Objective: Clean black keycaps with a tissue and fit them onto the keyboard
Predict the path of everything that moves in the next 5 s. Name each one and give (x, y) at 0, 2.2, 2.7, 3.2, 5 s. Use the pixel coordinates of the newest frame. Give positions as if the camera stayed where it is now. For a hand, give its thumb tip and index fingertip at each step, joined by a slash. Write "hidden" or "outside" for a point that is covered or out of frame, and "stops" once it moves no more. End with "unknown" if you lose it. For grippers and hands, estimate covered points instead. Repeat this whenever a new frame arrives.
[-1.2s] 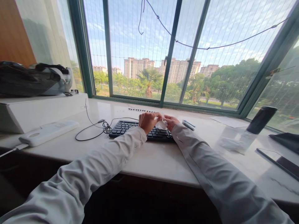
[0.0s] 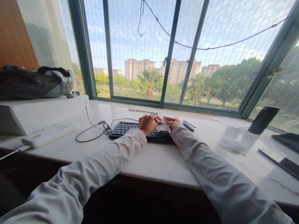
black keycap: (157, 119) hidden (163, 117) (161, 118) (159, 118)

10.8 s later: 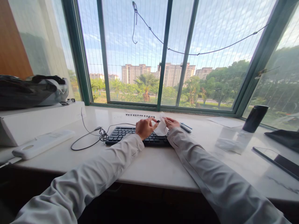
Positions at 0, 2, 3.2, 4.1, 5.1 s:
black keycap: (158, 121) (158, 121) (156, 122) (152, 130) (152, 131)
left hand: (159, 123)/(156, 122) (158, 123)/(157, 120) (158, 124)/(159, 119) (152, 130)/(154, 129) (148, 130)/(153, 130)

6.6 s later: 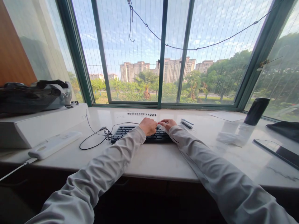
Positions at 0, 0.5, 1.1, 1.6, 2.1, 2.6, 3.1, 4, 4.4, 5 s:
white tissue: (163, 128) (162, 128) (162, 128) hidden hidden hidden hidden hidden hidden (170, 123)
black keycap: hidden hidden hidden hidden hidden hidden hidden hidden (152, 111) (164, 119)
left hand: (155, 129)/(154, 129) (149, 126)/(154, 127) (148, 125)/(155, 125) (147, 120)/(150, 120) (150, 115)/(147, 115) (151, 116)/(150, 116) (151, 115)/(149, 115) (151, 115)/(149, 114) (154, 110)/(151, 110) (165, 117)/(163, 120)
right hand: (159, 123)/(159, 124) (158, 123)/(158, 124) (158, 123)/(158, 123) (160, 125)/(160, 125) (162, 124)/(162, 125) (164, 123)/(164, 123) (164, 123)/(164, 123) (165, 123)/(164, 123) (167, 118)/(165, 118) (168, 118)/(168, 119)

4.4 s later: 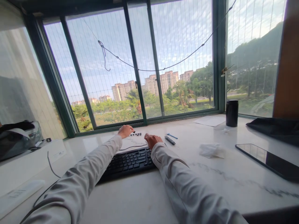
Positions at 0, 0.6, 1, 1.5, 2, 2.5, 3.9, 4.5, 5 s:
white tissue: hidden (151, 143) (152, 140) (149, 143) (148, 142) (141, 147) (142, 149) stops
black keycap: (134, 132) (142, 141) (141, 144) (137, 142) (139, 143) (137, 142) hidden hidden hidden
left hand: (135, 130)/(133, 131) (142, 140)/(141, 142) (138, 144)/(139, 145) (135, 141)/(136, 143) (136, 142)/(138, 143) (135, 142)/(135, 142) (136, 143)/(136, 143) (136, 144)/(137, 143) (135, 143)/(134, 141)
right hand: (146, 139)/(146, 138) (148, 138)/(149, 139) (151, 132)/(151, 132) (146, 132)/(146, 132) (148, 128)/(146, 128) (142, 134)/(138, 134) (139, 145)/(141, 145) (139, 146)/(140, 145) (137, 147)/(137, 145)

